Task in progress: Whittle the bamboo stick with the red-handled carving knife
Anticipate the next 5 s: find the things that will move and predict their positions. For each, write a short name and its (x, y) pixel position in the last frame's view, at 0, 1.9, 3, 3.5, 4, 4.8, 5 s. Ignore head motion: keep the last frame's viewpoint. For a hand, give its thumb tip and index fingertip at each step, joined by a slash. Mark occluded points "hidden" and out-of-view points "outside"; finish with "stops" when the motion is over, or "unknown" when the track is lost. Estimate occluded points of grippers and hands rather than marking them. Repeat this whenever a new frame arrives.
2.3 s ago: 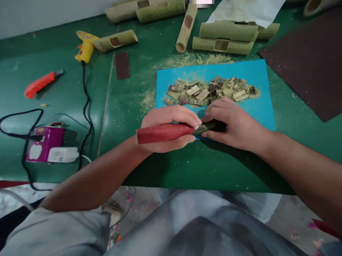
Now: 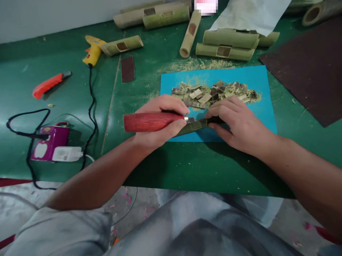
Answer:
red-handled carving knife: (158, 122) hidden (168, 136) (154, 129) (160, 119) (168, 105) (170, 107)
dark green bamboo stick: (198, 125) (197, 132) (203, 131) (197, 132) (195, 133) (195, 129) (195, 129)
right hand: (209, 123)/(203, 121) (208, 132)/(205, 128) (209, 133)/(205, 128) (207, 135)/(206, 131) (205, 137)/(202, 132) (201, 134)/(200, 131) (202, 134)/(200, 132)

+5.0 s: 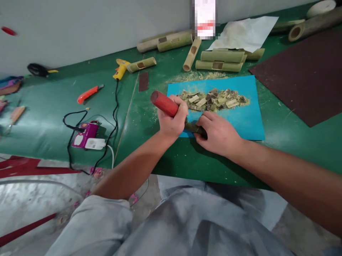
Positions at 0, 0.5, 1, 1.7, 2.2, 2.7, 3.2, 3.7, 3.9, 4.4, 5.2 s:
red-handled carving knife: (170, 107) (174, 110) (172, 108) (169, 104) (164, 102) (169, 104) (170, 107) (168, 104) stops
left hand: (187, 101)/(184, 113) (191, 108)/(186, 115) (186, 101)/(186, 111) (189, 95)/(183, 113) (176, 90)/(179, 108) (184, 93)/(185, 112) (186, 97)/(184, 113) (186, 91)/(184, 112) (186, 92)/(185, 111) (186, 94)/(184, 110) (183, 96)/(184, 113)

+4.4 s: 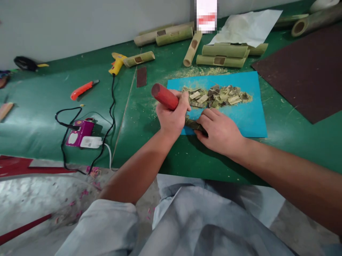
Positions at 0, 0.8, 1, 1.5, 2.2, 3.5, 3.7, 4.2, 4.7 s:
red-handled carving knife: (169, 100) (167, 101) (168, 101) (177, 98) (167, 94) stops

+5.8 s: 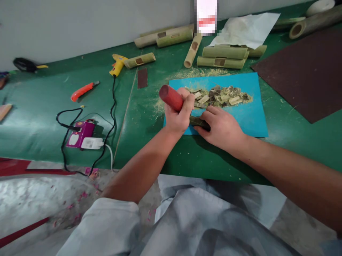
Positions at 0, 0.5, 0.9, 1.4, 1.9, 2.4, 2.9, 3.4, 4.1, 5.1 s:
red-handled carving knife: (175, 102) (176, 101) (169, 96) (171, 97) (177, 99) (171, 97) (170, 98) (176, 97) (166, 95) (176, 95)
left hand: (193, 92)/(189, 108) (196, 91)/(187, 112) (184, 81)/(185, 105) (187, 81)/(184, 103) (195, 88)/(185, 111) (187, 82)/(186, 104) (187, 82)/(184, 106) (194, 85)/(188, 103) (180, 78)/(181, 102) (195, 86)/(184, 108)

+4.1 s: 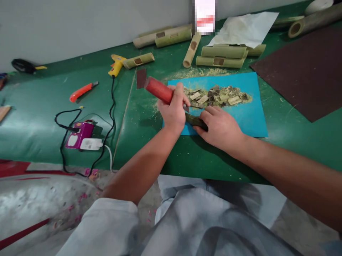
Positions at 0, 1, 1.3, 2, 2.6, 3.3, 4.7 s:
red-handled carving knife: (166, 95) (175, 95) (167, 95) (179, 97) (172, 94) (182, 96) (170, 92)
left hand: (179, 77)/(180, 102) (194, 86)/(184, 108) (183, 78)/(182, 101) (200, 86)/(187, 109) (189, 79)/(186, 101) (202, 85)/(188, 108) (183, 80)/(185, 103)

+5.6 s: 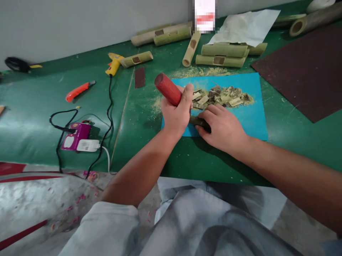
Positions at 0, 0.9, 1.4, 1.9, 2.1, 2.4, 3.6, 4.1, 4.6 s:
left hand: (192, 79)/(187, 102) (191, 83)/(188, 104) (191, 84)/(188, 105) (194, 86)/(189, 106) (195, 89)/(188, 109) (188, 84)/(185, 108) (187, 79)/(186, 102) (188, 84)/(186, 102) (182, 88)/(187, 101)

